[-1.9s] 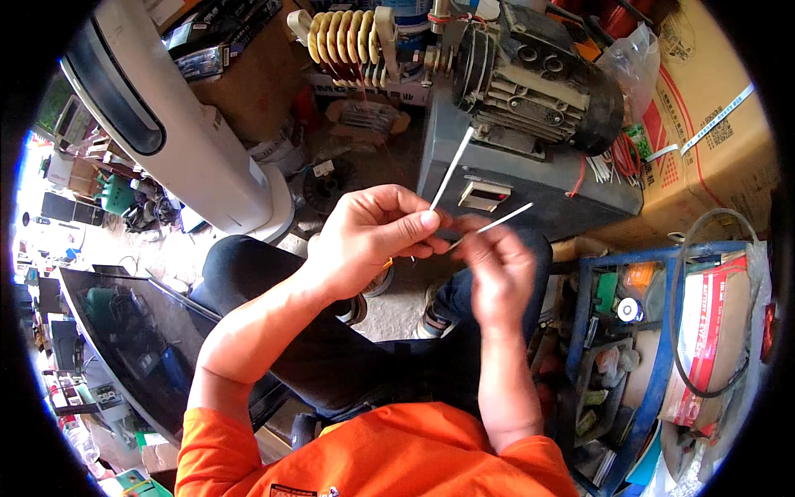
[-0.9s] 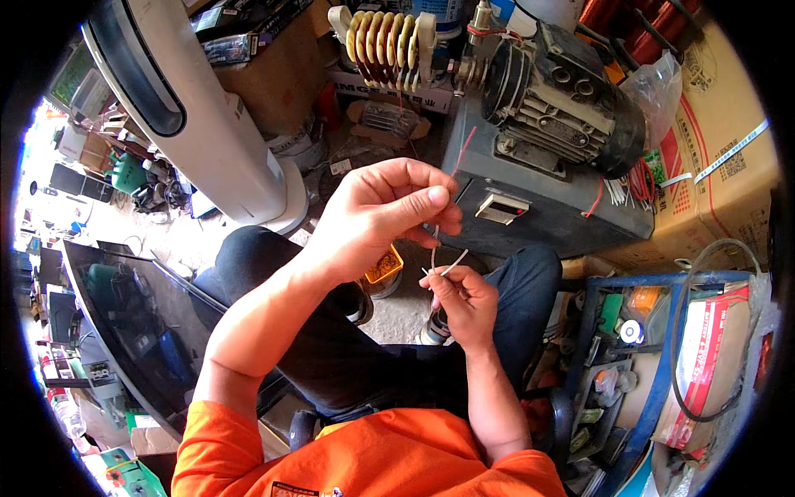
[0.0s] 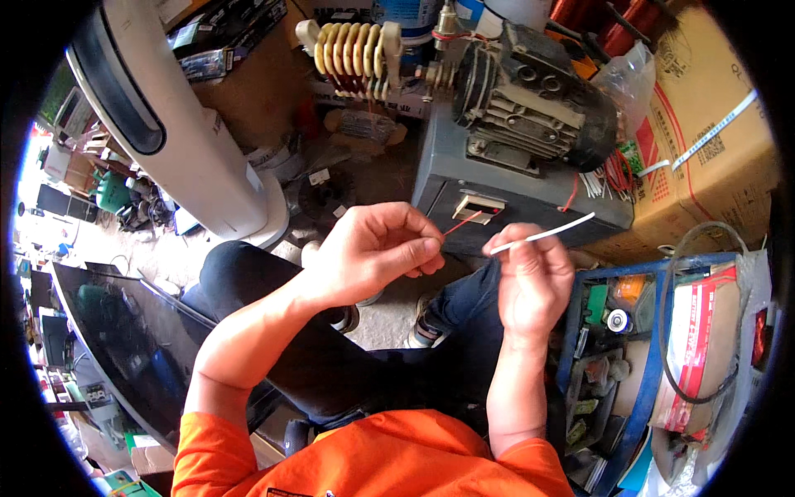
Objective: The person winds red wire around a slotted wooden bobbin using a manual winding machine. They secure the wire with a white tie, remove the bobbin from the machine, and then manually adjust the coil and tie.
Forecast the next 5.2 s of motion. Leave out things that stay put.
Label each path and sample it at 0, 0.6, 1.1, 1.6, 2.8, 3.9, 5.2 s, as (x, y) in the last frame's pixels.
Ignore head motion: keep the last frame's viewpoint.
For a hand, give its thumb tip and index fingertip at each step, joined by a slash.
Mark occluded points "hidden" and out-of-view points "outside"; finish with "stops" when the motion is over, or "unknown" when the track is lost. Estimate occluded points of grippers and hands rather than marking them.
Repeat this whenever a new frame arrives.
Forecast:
yellow plastic bin: (372, 272) (372, 272) (372, 272) (372, 272) (372, 272) (367, 266) (585, 36)
white insulating sleeve: (543, 234) (545, 216) (539, 210) (454, 176) (486, 168) (465, 152) (465, 152)
short red wire: (460, 225) (465, 241) (463, 243) (434, 222) (474, 156) (459, 171) hidden
left hand: (434, 244)/(437, 243) (439, 255)/(443, 255) (440, 255)/(442, 254) (426, 225)/(433, 220) (451, 161)/(446, 153) (412, 218)/(407, 191) (281, 65)/(302, 58)
right hand: (514, 247)/(508, 235) (519, 223)/(514, 210) (517, 219)/(511, 208) (448, 256)/(445, 221) (495, 188)/(488, 191) (390, 257)/(400, 265) (636, 42)/(638, 55)

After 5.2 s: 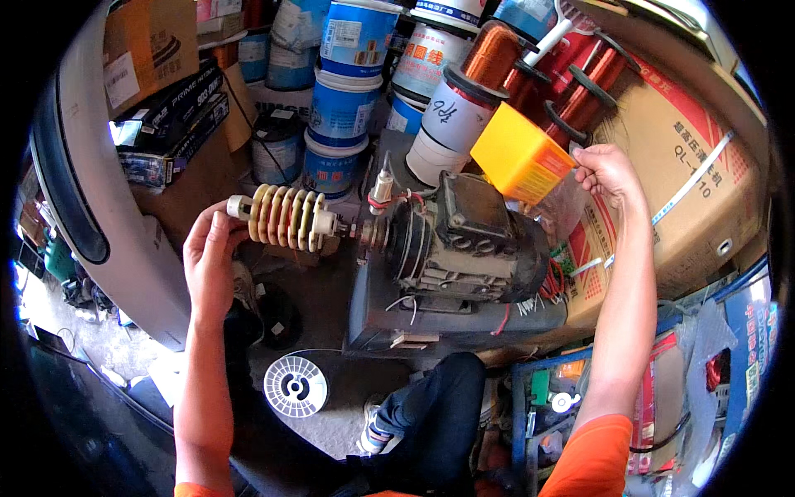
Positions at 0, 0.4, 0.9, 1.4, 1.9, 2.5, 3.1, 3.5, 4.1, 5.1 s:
slotted wooden bobbin with red coils: (286, 217) (288, 217) (290, 217) (292, 217) (292, 226) (299, 215) (295, 213) (303, 209) (299, 216) (301, 208)
yellow plastic bin: (522, 155) (482, 171) (491, 166) stops
left hand: (216, 215)/(236, 202) (213, 215)/(234, 201) (221, 211)/(241, 197) (263, 227)/(253, 195) (293, 282)/(265, 226) (314, 254)/(308, 239) (306, 244)/(302, 234) (311, 248)/(308, 232) (304, 237)/(291, 190) (302, 246)/(297, 210)
right hand: (574, 149)/(574, 162) (493, 154)/(496, 178) (506, 190)/(503, 190) (297, 320)/(309, 291) (316, 408)/(314, 400) (318, 458)/(312, 451) (437, 256)/(434, 253) (291, 217)/(273, 195) (331, 209)/(314, 189) (324, 222)/(320, 219)

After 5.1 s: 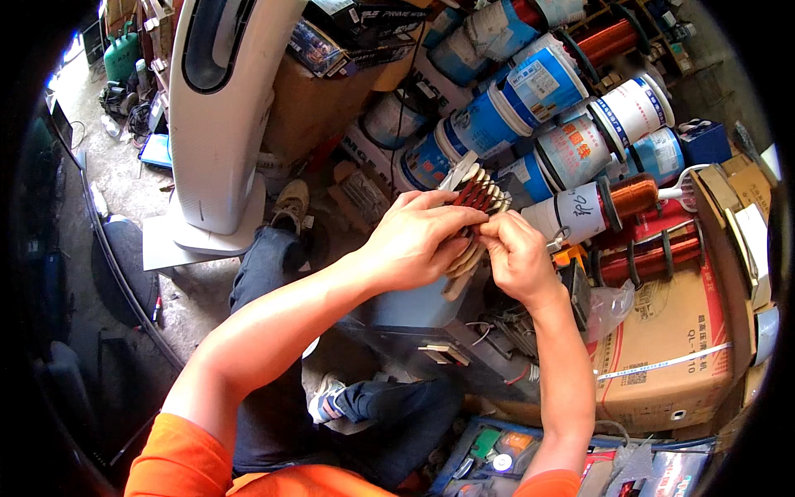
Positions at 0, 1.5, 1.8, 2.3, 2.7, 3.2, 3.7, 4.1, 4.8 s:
slotted wooden bobbin with red coils: (473, 211) (468, 213) (469, 219) (471, 218) (467, 217) (466, 216) (465, 213) (464, 216) (456, 215)
left hand: (461, 243)/(482, 215) (425, 204)/(429, 163) (457, 179)/(457, 177) (446, 180)/(450, 173) (455, 165)/(455, 161) (441, 152)/(441, 141) (444, 160)/(445, 143) (450, 185)/(459, 156) (423, 201)/(431, 185)
right hand: (486, 236)/(488, 233) (503, 208)/(525, 183) (472, 239)/(503, 201) (475, 236)/(507, 198) (475, 235)/(505, 198) (473, 235)/(504, 198) (504, 206)/(517, 186) (446, 256)/(443, 251) (409, 313)/(408, 296)

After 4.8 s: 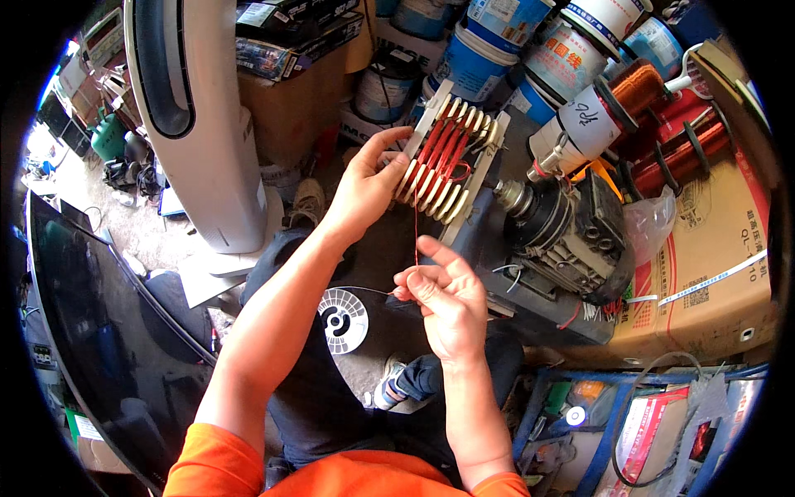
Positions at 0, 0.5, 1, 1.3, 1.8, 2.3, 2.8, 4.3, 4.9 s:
slotted wooden bobbin with red coils: (447, 159) (436, 152) (424, 147) (417, 146) (426, 147) (456, 157) (459, 163) (450, 185) (437, 157)
metal wrench: hidden hidden hidden hidden (607, 315) (671, 271) (447, 123) hidden (639, 338)
left hand: (406, 155)/(413, 138) (397, 141)/(404, 140) (382, 136)/(393, 136) (378, 135)/(389, 135) (385, 136)/(396, 137) (414, 142)/(425, 154) (423, 142)/(431, 152) (426, 150)/(436, 156) (422, 136)/(421, 135)
right hand: (417, 272)/(413, 255) (431, 307)/(439, 285) (613, 316)/(614, 315) (605, 318)/(606, 317) (609, 321)/(606, 323) (689, 307)/(687, 300) (467, 106)/(473, 101) (441, 126)/(444, 121) (646, 343)/(644, 345)

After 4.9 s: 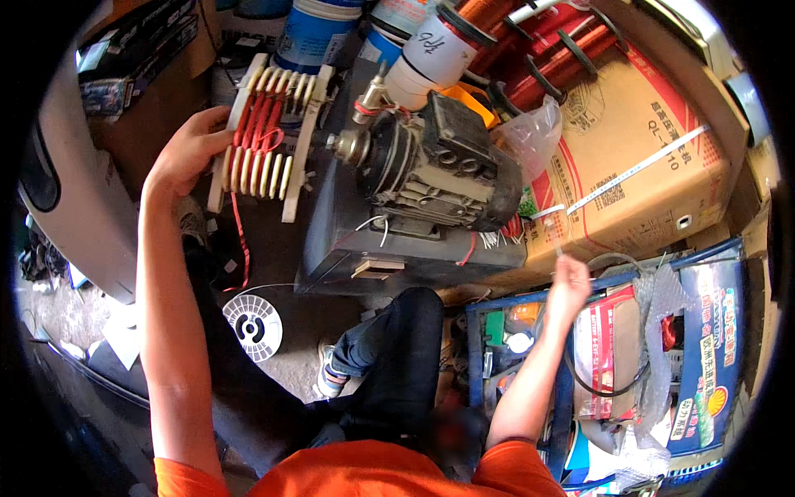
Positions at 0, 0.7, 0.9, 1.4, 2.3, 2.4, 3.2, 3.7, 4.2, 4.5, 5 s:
slotted wooden bobbin with red coils: (268, 134) (271, 138) (270, 141) (280, 123) (286, 125) (272, 139) (277, 122) (269, 135) (271, 139) (277, 121) (269, 137)
left hand: (244, 120)/(250, 118) (237, 132)/(241, 115) (231, 120)/(239, 107) (230, 133)/(237, 113) (242, 129)/(247, 150) (219, 127)/(230, 160) (212, 133)/(234, 116) (215, 126)/(238, 102) (217, 139)/(238, 117) (207, 139)/(231, 123) (208, 144)/(228, 137)
right hand: (567, 258)/(566, 259) (519, 225)/(523, 218) (480, 256)/(480, 242) (349, 166)/(335, 163) (351, 166)/(334, 174) stops

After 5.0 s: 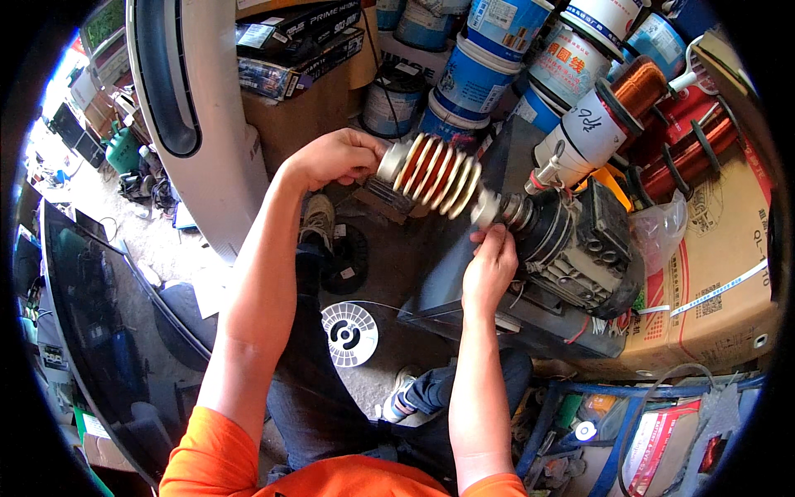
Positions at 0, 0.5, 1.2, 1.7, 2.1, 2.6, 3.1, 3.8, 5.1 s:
slotted wooden bobbin with red coils: (435, 175) (448, 162) (439, 167) (436, 169) (431, 173) (428, 173) (430, 170) (421, 172) (384, 281)
left hand: (374, 162)/(395, 162) (377, 166)/(398, 155) (383, 164)/(409, 144) (372, 164)/(408, 139) (367, 173)/(389, 169) (389, 166)/(407, 137) (397, 156)/(401, 146) (420, 143)/(418, 147) (367, 288)/(374, 226)
right hand: (500, 224)/(481, 226) (500, 224)/(481, 227) (500, 224)/(482, 225) (500, 224)/(481, 228) (499, 224)/(483, 227) (499, 224)/(481, 228) (499, 224)/(483, 228) (480, 248)/(506, 224) (510, 359)/(504, 296)

